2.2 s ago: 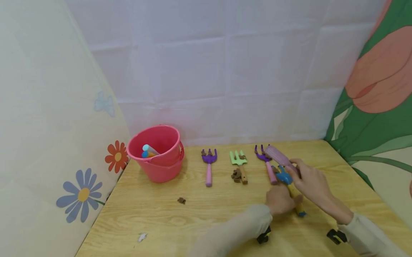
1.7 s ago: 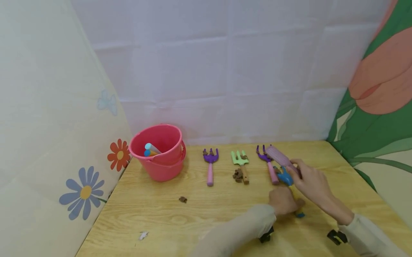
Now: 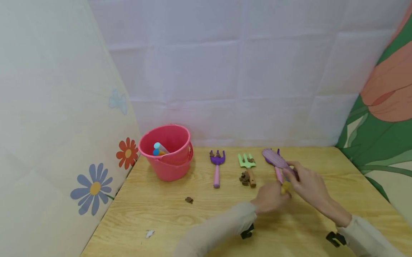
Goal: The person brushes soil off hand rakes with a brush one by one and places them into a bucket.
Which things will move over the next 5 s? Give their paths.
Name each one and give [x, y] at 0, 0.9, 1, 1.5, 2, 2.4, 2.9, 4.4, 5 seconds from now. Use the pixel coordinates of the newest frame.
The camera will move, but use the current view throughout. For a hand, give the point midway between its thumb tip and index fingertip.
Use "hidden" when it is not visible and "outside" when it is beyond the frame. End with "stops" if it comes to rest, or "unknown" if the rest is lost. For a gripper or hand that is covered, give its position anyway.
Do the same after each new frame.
mauve cleaning brush: [278, 161] [268, 163] [267, 163] [262, 165] [245, 173] [242, 170] [240, 170] [249, 163] [245, 168]
blue hand rake with yellow handle: [286, 184] [259, 174] [258, 175] [245, 174] [232, 179] [228, 181] [229, 182] [228, 186] [226, 187]
left hand: [291, 197] [261, 188] [258, 189] [245, 188] [231, 194] [227, 195] [226, 196] [226, 199] [224, 201]
right hand: [289, 169] [278, 170] [277, 170] [271, 172] [255, 178] [251, 176] [246, 175] [254, 170] [253, 173]

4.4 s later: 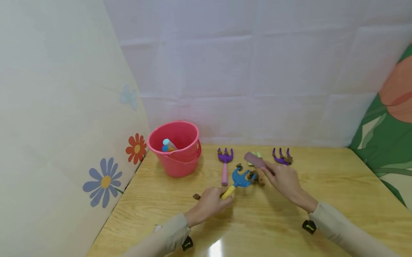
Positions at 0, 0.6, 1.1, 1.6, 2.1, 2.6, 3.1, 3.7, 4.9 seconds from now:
mauve cleaning brush: [258, 162] [254, 167] [259, 170] [255, 179] [261, 171] [265, 166] [267, 169] [264, 177] [264, 186]
blue hand rake with yellow handle: [236, 184] [235, 185] [231, 181] [228, 178] [229, 179] [230, 180] [227, 176] [226, 176] [212, 151]
left hand: [234, 197] [233, 199] [229, 193] [226, 192] [226, 190] [228, 190] [226, 188] [225, 189] [208, 168]
right hand: [264, 169] [263, 172] [268, 174] [266, 184] [269, 179] [272, 174] [274, 175] [272, 183] [273, 191]

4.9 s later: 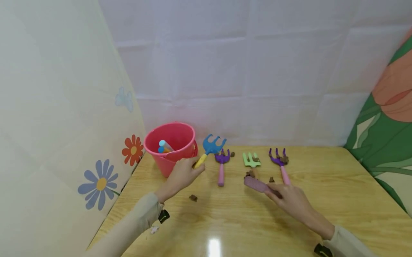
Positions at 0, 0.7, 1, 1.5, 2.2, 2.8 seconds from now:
blue hand rake with yellow handle: [207, 152] [191, 139] [187, 138] [181, 134] [174, 132] hidden
left hand: [203, 168] [190, 155] [185, 153] [179, 146] [170, 144] unknown

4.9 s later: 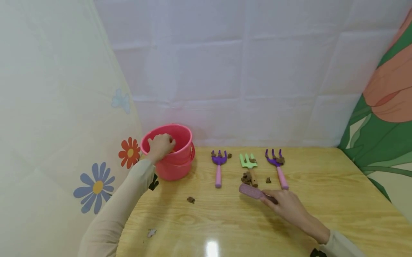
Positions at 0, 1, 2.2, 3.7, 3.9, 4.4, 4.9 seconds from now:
left hand: [172, 145] [175, 140] [196, 161] [216, 172] [219, 173] [221, 176] [221, 180]

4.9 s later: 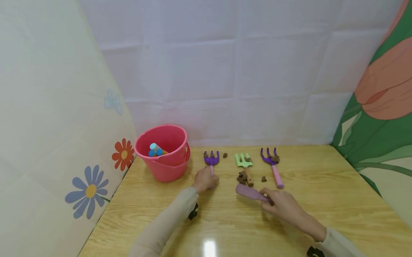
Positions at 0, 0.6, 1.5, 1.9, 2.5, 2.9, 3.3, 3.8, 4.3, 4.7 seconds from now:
mauve cleaning brush: [252, 193] [252, 194] [251, 193] [249, 189] [251, 180] [247, 176] [242, 170] [238, 168] [237, 170] [241, 162]
purple hand rake with pink handle: [212, 166] [210, 166] [206, 167] [206, 168] [208, 170] [211, 172] [216, 176] [219, 178] stops
left hand: [216, 180] [213, 178] [208, 179] [207, 179] [208, 182] [212, 183] [217, 187] [220, 189] stops
right hand: [264, 202] [264, 202] [261, 200] [258, 195] [260, 187] [254, 182] [249, 175] [245, 176] [245, 174] [247, 168]

